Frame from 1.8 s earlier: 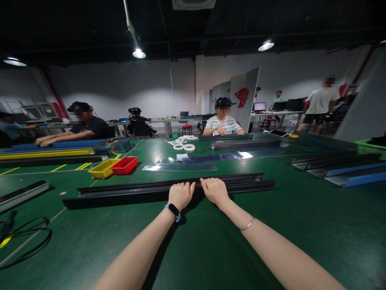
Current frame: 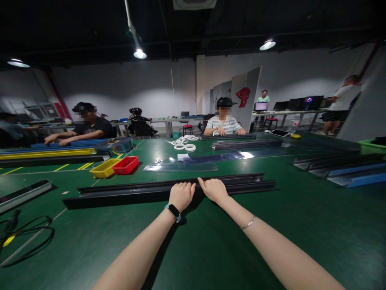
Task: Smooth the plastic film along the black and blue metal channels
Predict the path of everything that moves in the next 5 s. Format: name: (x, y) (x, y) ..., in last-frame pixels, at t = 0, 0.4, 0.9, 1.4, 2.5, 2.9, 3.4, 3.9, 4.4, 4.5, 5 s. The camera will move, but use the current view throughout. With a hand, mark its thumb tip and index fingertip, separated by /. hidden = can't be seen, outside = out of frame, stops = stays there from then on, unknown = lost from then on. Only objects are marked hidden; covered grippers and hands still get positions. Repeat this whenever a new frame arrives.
right hand: (200, 181)/(208, 188) (200, 181)/(207, 189) (200, 182)/(207, 188) (201, 182)/(207, 188) (200, 184)/(202, 185) (200, 183)/(205, 185) (200, 181)/(208, 186) (202, 181)/(209, 186) (207, 181)/(210, 184) (207, 182)/(209, 184) (210, 183)/(210, 185)

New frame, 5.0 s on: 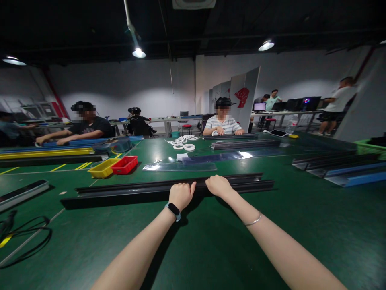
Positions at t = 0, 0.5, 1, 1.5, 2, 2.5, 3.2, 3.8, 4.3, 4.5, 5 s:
right hand: (210, 183)/(210, 185) (212, 183)/(211, 185) (204, 181)/(209, 186) (205, 179)/(208, 186) (202, 185)/(204, 186) (201, 185)/(201, 184) (201, 183)/(209, 185) (204, 180)/(211, 184) (207, 179)/(214, 182) (208, 177)/(216, 183) (211, 177)/(218, 182)

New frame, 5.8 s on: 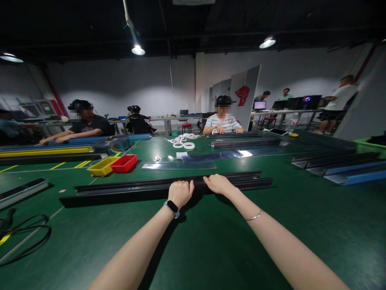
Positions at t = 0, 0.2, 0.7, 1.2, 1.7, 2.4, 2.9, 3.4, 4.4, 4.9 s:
right hand: (205, 177)/(209, 182) (205, 180)/(208, 182) (205, 178)/(210, 183) (205, 180)/(210, 181) (205, 179)/(211, 183) (190, 180)/(192, 183) (188, 181)/(189, 181) (189, 181)/(190, 181) (198, 182)/(200, 184) (198, 182)/(201, 184)

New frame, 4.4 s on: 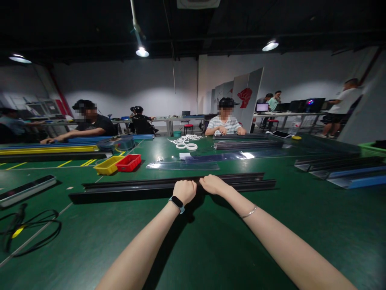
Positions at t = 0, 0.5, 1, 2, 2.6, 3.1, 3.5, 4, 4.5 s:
left hand: (195, 183)/(191, 189) (195, 183)/(191, 189) (195, 183)/(191, 189) (195, 182)/(190, 190) (196, 181)/(191, 187) (203, 186)/(199, 188) stops
right hand: (202, 182)/(204, 184) (203, 182)/(205, 184) (207, 182)/(208, 184) (213, 179)/(214, 182) (205, 182)/(209, 184) stops

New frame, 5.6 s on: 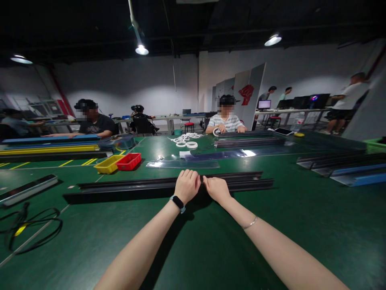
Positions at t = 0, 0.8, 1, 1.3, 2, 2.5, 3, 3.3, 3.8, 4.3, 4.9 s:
left hand: (199, 177)/(196, 180) (202, 183)/(201, 184) (202, 183)/(201, 184) (202, 184)/(200, 187) (201, 184)/(198, 186) (203, 186)/(200, 188) (203, 186)/(200, 188) (202, 189)/(200, 187) (204, 189)/(200, 188) (205, 189)/(200, 188) (206, 189)/(203, 186)

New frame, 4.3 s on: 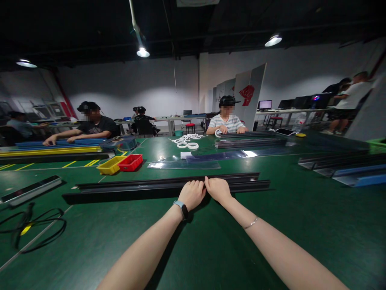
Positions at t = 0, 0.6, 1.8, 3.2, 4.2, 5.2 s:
left hand: (206, 189)/(202, 189) (207, 189)/(205, 187) (204, 187)/(200, 187) (200, 184)/(195, 188) stops
right hand: (207, 180)/(211, 185) (207, 179)/(210, 183) (208, 179)/(214, 185) (202, 185)/(203, 188) unknown

